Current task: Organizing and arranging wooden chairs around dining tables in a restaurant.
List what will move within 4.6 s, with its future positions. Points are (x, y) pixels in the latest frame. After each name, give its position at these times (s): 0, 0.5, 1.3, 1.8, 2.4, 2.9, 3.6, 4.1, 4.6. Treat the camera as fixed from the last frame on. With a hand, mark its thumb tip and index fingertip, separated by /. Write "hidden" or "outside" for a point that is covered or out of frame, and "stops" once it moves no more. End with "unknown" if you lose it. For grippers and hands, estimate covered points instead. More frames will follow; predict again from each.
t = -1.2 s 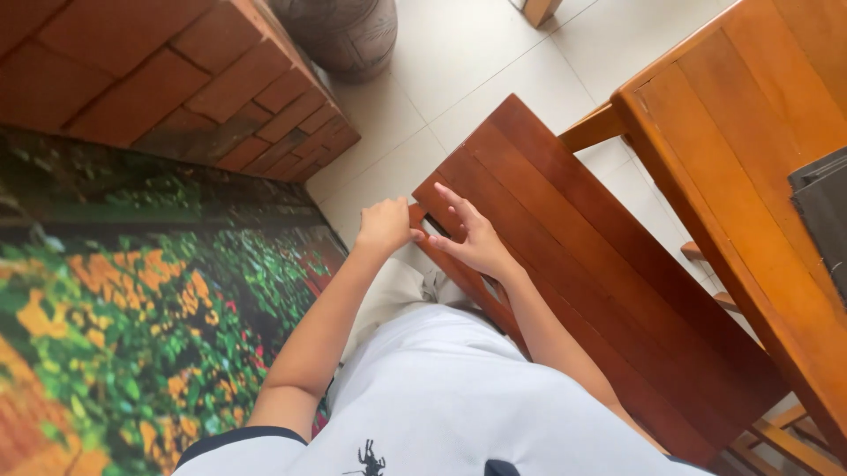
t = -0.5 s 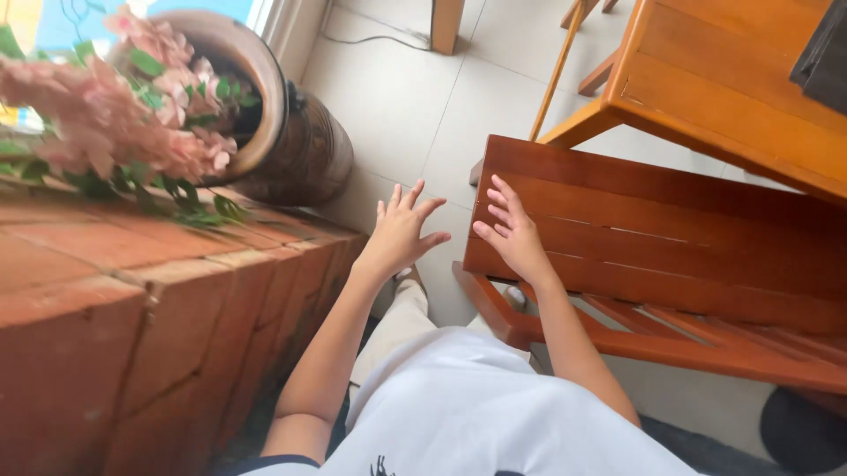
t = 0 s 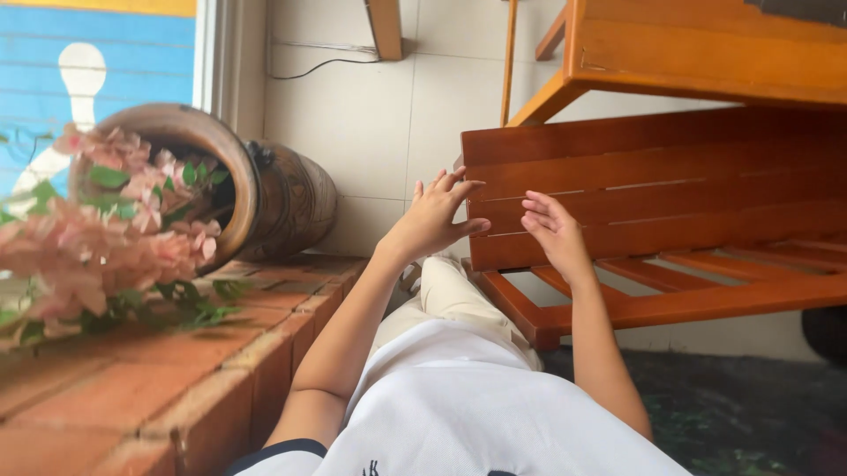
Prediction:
left hand: (490, 230)/(481, 185) (487, 103)/(502, 60) outside outside outside outside outside outside outside
right hand: (525, 220)/(528, 195) (521, 115)/(548, 89) outside outside outside outside outside outside outside

